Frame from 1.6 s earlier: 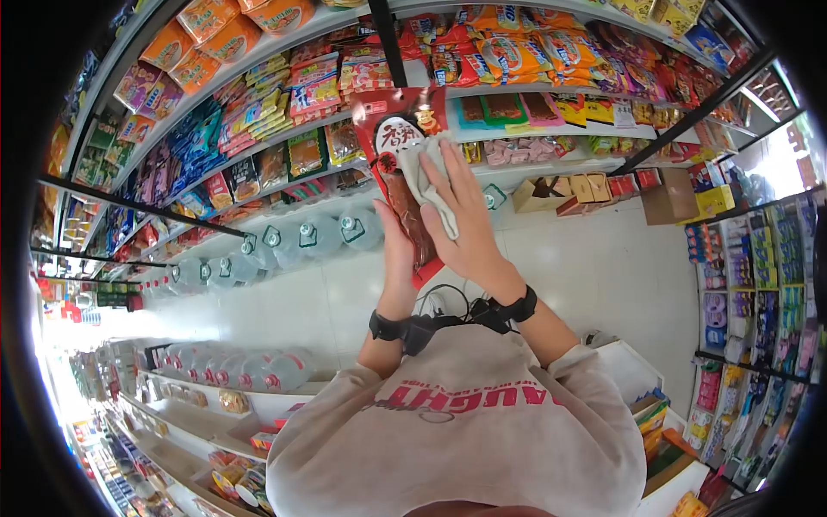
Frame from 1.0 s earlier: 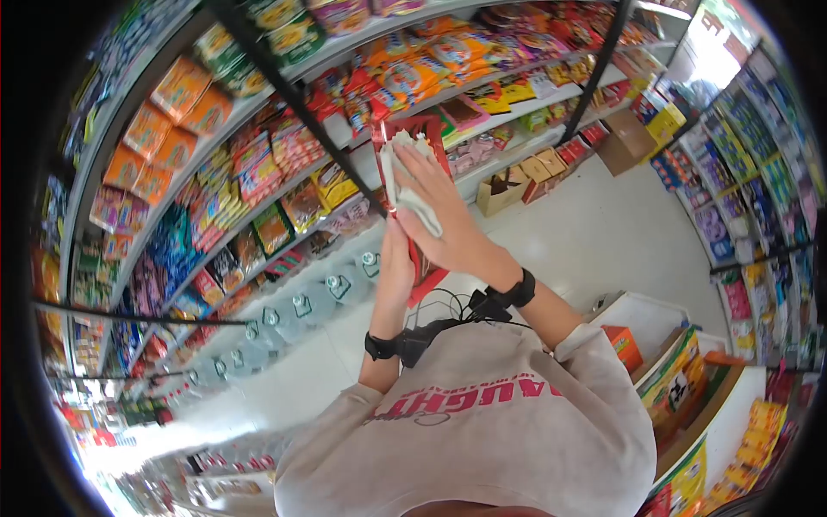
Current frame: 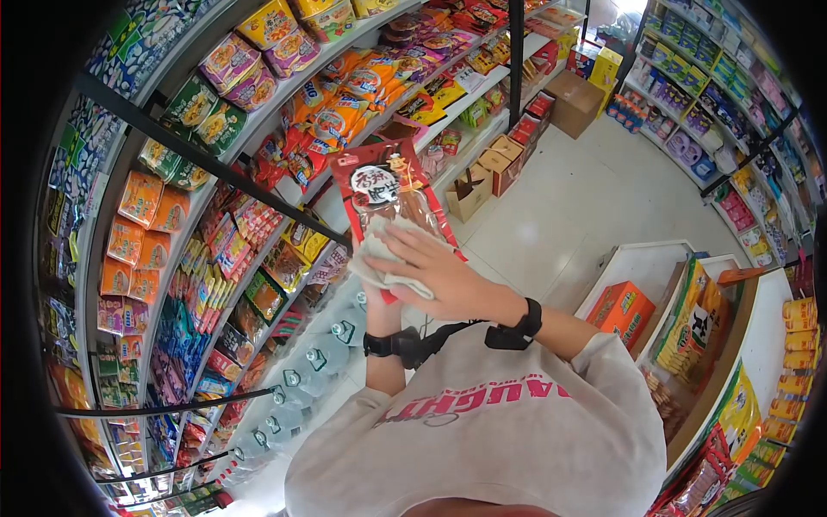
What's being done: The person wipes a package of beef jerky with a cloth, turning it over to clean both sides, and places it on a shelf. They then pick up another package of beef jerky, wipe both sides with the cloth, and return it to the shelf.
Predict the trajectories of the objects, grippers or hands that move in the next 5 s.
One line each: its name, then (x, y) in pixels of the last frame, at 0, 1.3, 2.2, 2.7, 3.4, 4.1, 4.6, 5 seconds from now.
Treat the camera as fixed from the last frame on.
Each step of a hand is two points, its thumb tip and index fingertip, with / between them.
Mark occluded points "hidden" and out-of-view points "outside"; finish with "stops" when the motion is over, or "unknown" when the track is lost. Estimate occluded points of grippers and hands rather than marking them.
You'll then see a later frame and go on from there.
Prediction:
red beef jerky package: (394, 211) (415, 168) (425, 182) (421, 176) (396, 229) (430, 247) (487, 267) (524, 286)
pale grey cloth: (388, 261) (495, 212) (497, 186) (482, 191) (327, 218) (374, 223) (541, 297) (617, 322)
left hand: (354, 253)/(369, 230) (395, 212)/(374, 183) (415, 198)/(431, 170) (434, 196)/(447, 178) (370, 240)/(375, 221) (366, 276)/(382, 274) (441, 269)/(464, 259) (491, 294)/(514, 289)
right hand: (395, 283)/(373, 255) (480, 231)/(477, 190) (498, 215)/(493, 169) (482, 219)/(467, 178) (334, 236)/(316, 215) (362, 211)/(375, 202) (525, 265)/(523, 252) (605, 306)/(612, 292)

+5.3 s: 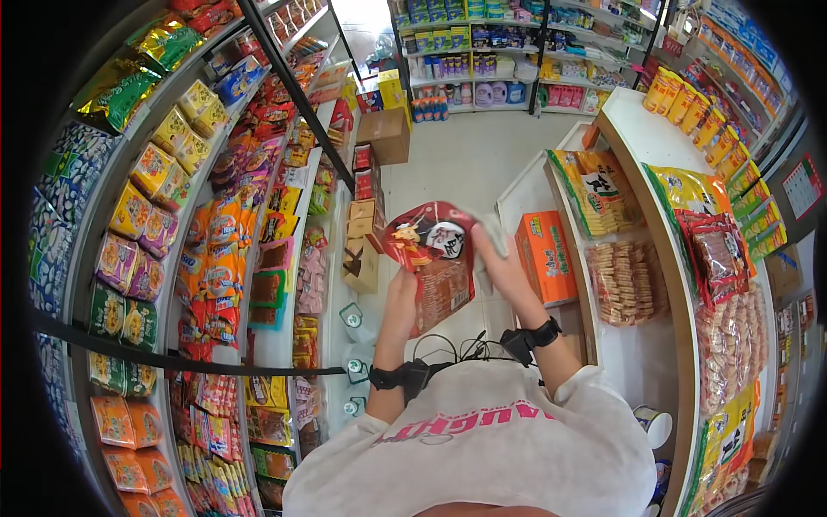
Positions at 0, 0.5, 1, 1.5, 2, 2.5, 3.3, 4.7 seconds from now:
red beef jerky package: (434, 260) (458, 213) (407, 246) (461, 244) (648, 223) (718, 278) (718, 278) hidden
pale grey cloth: (488, 238) (506, 245) (481, 260) (563, 261) (692, 311) (741, 359) (612, 240) (359, 301)
left hand: (409, 268)/(419, 254) (400, 251)/(394, 236) (392, 247)/(415, 234) (459, 226)/(468, 225) (657, 272)/(654, 231) (705, 296)/(712, 271) (460, 288)/(467, 281) (339, 330)/(342, 331)
right hand: (472, 236)/(469, 234) (484, 249)/(492, 238) (481, 273)/(476, 244) (551, 270)/(543, 255) (687, 294)/(685, 294) (738, 350)/(744, 349) (611, 238)/(608, 233) (355, 301)/(348, 300)

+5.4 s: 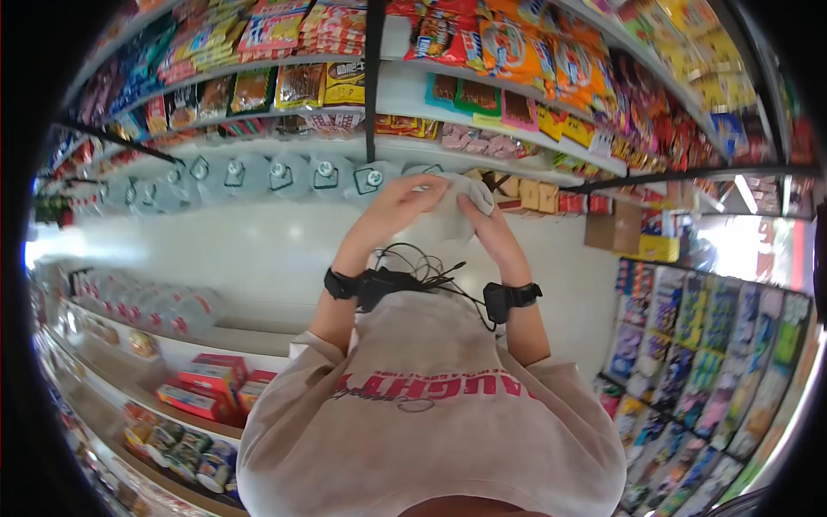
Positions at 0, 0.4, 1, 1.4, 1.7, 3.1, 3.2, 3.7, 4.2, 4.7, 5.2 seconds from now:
red beef jerky package: hidden hidden hidden hidden hidden (423, 137) (451, 127) (543, 179) (513, 183) (429, 180) (448, 226)
pale grey cloth: (460, 204) (439, 120) (418, 67) (410, 60) (415, 61) (489, 177) (502, 184) (579, 236) (556, 259) (478, 284) (520, 344)
left hand: (436, 196)/(444, 190) (394, 130)/(404, 132) (405, 94)/(404, 90) (401, 85)/(394, 85) (398, 77)/(396, 78) (405, 149)/(406, 136) (419, 153)/(415, 135) (512, 215)/(501, 183) (470, 248)/(463, 195) (385, 235)/(387, 191) (413, 244)/(432, 228)
right hand: (463, 199)/(455, 189) (449, 107)/(447, 102) (434, 77)/(423, 64) (414, 61)/(413, 55) (419, 64)/(422, 59) (501, 167)/(494, 161) (513, 174)/(501, 167) (565, 246)/(560, 204) (525, 268)/(544, 224) (437, 275)/(466, 242) (493, 321)/(503, 301)

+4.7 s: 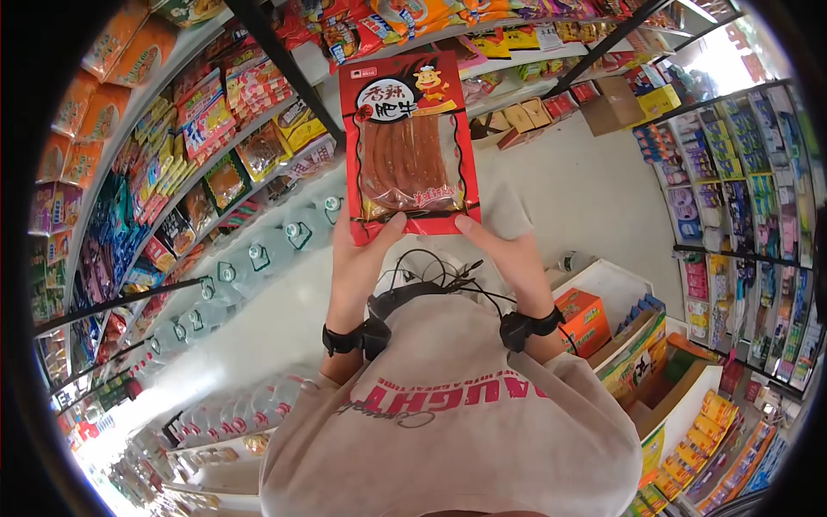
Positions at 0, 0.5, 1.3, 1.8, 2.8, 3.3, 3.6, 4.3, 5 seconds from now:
red beef jerky package: (407, 149) (446, 174) (534, 178) (514, 147) (571, 201) (529, 162) (544, 179) (580, 167) (580, 172)
pale grey cloth: (504, 209) (573, 243) (583, 188) (551, 229) (596, 196) (546, 234) (609, 198) (593, 243) (565, 243)
left hand: (400, 216)/(379, 180) (426, 207)/(436, 186) (515, 187)/(550, 163) (464, 191)/(488, 159) (544, 221)/(546, 216) (488, 174)/(524, 168) (515, 180)/(536, 168) (547, 190)/(567, 160) (539, 174)/(577, 184)
right hand: (463, 222)/(472, 180) (536, 235)/(535, 213) (561, 214)/(583, 161) (519, 267)/(536, 204) (582, 226)/(592, 175) (516, 281)/(529, 232) (596, 217)/(624, 175) (570, 270)/(600, 225) (538, 278)/(561, 238)

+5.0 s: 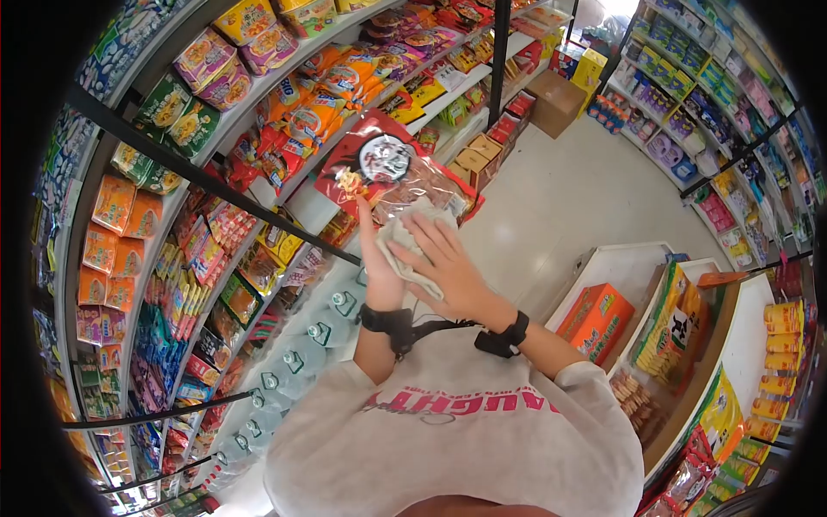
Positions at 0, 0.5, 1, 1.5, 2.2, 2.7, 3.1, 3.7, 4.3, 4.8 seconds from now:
red beef jerky package: (401, 184) (418, 198) (447, 169) (520, 207) (519, 214) (471, 239) (457, 210) (505, 227) (545, 262) (622, 285)
pale grey cloth: (413, 242) (485, 210) (487, 204) (564, 184) (546, 199) (416, 200) (423, 244) (561, 315) (569, 377) (593, 395)
left hand: (364, 205)/(406, 193) (383, 199)/(403, 180) (455, 200)/(454, 184) (512, 219)/(504, 205) (513, 234)/(516, 215) (440, 256)/(451, 239) (416, 213)/(446, 212) (453, 232)/(475, 223) (496, 264)/(518, 247) (559, 327)/(565, 276)
right hand: (412, 280)/(399, 239) (470, 214)/(467, 204) (477, 233)/(478, 192) (558, 188)/(558, 180) (534, 214)/(557, 183) (414, 218)/(431, 193) (412, 268)/(424, 228) (555, 318)/(567, 294) (536, 368)/(565, 349) (580, 382)/(607, 379)

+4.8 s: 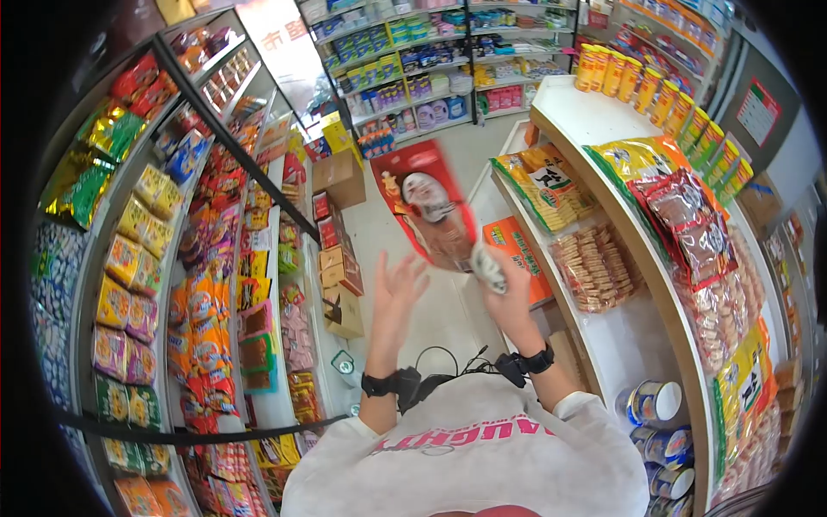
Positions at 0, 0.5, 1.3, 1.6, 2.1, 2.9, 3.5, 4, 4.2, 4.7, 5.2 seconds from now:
red beef jerky package: (430, 209) (423, 248) (543, 262) (614, 260) (682, 242) (677, 212) hidden hidden hidden hidden hidden
pale grey cloth: (488, 268) (495, 258) (597, 283) (655, 288) (689, 307) (702, 248) (503, 229) (429, 217) (416, 199) (304, 256) (268, 352)
left hand: (406, 268)/(390, 248) (422, 256)/(439, 244) (530, 246)/(532, 266) (582, 287)/(580, 293) (645, 271)/(644, 273) (438, 255)/(452, 264) (285, 360)/(297, 357) (248, 387)/(251, 371) (260, 395)/(257, 380) (287, 432)/(279, 425) (323, 480)/(314, 477)
right hand: (471, 274)/(477, 250) (480, 265)/(491, 238) (593, 269)/(587, 261) (652, 267)/(649, 260) (678, 292)/(677, 293) (694, 246)/(706, 241) (499, 225)/(520, 217) (416, 213)/(438, 209) (403, 187)/(422, 187) (291, 244)/(292, 255) (256, 343)/(256, 355)

